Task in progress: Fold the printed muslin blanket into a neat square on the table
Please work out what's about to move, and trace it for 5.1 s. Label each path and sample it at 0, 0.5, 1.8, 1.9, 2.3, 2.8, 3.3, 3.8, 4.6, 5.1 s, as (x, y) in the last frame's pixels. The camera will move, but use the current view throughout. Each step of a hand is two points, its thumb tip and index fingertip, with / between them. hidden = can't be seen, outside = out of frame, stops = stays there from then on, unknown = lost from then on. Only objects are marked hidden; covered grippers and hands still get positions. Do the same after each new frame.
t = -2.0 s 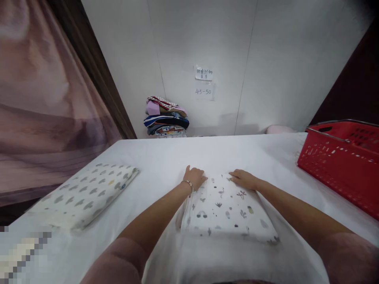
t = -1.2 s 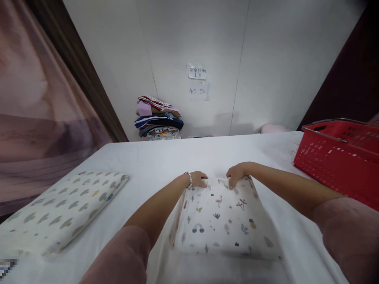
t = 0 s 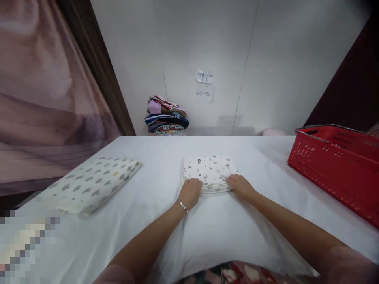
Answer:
left hand: (197, 189)/(202, 186) (196, 196)/(204, 190) (212, 190)/(210, 192) (212, 191)/(210, 192) (213, 193)/(212, 189) (214, 193)/(212, 191) (213, 191)/(212, 193) (210, 192)/(208, 196) (184, 189)/(182, 198) (184, 192)/(183, 199)
right hand: (234, 185)/(226, 183) (240, 192)/(228, 185) (230, 189)/(226, 187) (230, 189)/(226, 187) (230, 191)/(225, 187) (229, 190)/(225, 188) (227, 190)/(224, 191) (227, 194)/(220, 192) (206, 191)/(201, 190) (191, 192)/(188, 194)

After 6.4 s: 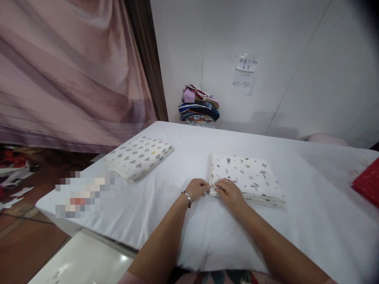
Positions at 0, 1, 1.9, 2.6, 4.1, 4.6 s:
right hand: (217, 189)/(215, 189) (215, 188)/(215, 190) (217, 187)/(216, 189) (216, 191)/(215, 187) (216, 192)/(211, 188) (289, 189)/(285, 187)

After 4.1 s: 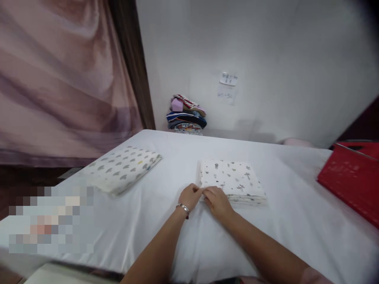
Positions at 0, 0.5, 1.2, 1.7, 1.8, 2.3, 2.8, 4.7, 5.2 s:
white muslin blanket with small prints: (230, 180) (227, 178) (228, 179) (230, 181) (230, 180) (241, 187) (240, 187) (237, 190) (246, 176)
left hand: (201, 189)/(199, 193) (203, 188)/(199, 192) (204, 189)/(200, 192) (203, 190)/(199, 188) (203, 190)/(199, 186) (218, 207)/(213, 199) (224, 210)/(216, 203) (214, 173)/(207, 167) (225, 176)/(220, 169)
right hand: (206, 198)/(201, 194) (269, 188)/(266, 187) (261, 190)/(271, 197) (261, 196)/(269, 201) (261, 196)/(269, 203) (275, 195)/(277, 198) (233, 186)/(227, 175) unknown

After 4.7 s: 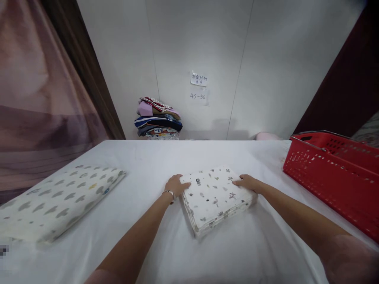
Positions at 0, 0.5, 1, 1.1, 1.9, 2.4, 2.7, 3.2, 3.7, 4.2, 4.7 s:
white muslin blanket with small prints: (215, 196) (223, 181) (225, 178) stops
left hand: (190, 183)/(182, 176) (201, 185)/(197, 177) (206, 189)/(211, 186) (206, 189)/(211, 186) (210, 189)/(214, 189) (211, 193)/(214, 189) (212, 191)/(214, 189) (212, 192)/(214, 189) (210, 193)/(214, 188) (206, 188)/(211, 187) (207, 191)/(210, 186)

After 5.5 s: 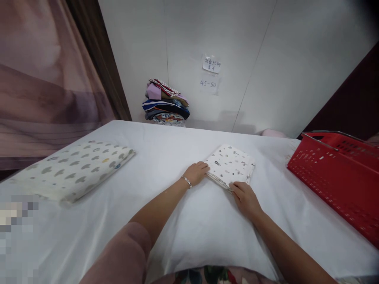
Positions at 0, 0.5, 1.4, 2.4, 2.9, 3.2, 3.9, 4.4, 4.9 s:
left hand: (207, 175)/(210, 170) (202, 173)/(207, 168) (199, 169)/(202, 166) (210, 173)/(217, 168) (221, 186)/(227, 178) (220, 187)/(227, 179) (220, 187)/(227, 179) (221, 188)/(229, 179) (214, 176)/(219, 168)
right hand: (234, 191)/(228, 185) (238, 196)/(233, 185) (239, 197)/(231, 189) (238, 196)/(230, 187) (238, 178)/(235, 169) (234, 175)/(235, 168) (246, 156)/(249, 153) (247, 155)/(249, 155) (246, 153)/(247, 148)

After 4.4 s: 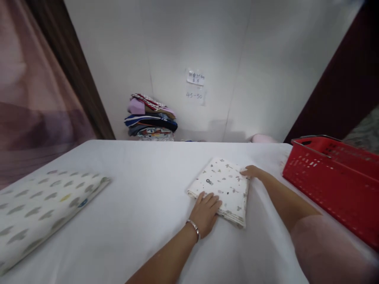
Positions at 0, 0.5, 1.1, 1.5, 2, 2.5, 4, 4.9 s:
white muslin blanket with small prints: (222, 187) (226, 183) (223, 182) (224, 183) (225, 182) (225, 182) (230, 182) (228, 181)
left hand: (217, 216)/(224, 204) (207, 201)/(212, 190) (196, 192)/(197, 186) (194, 192)/(198, 189) (197, 191)/(199, 188) (197, 193)/(200, 188) (233, 209)/(235, 202) (246, 206)/(243, 206)
right hand: (241, 168)/(243, 167) (240, 165)/(241, 160) (213, 198)/(210, 194) (205, 194)/(202, 192) (207, 192)/(203, 191) (206, 191)/(203, 191) (254, 215)/(252, 218) (250, 210)/(249, 213)

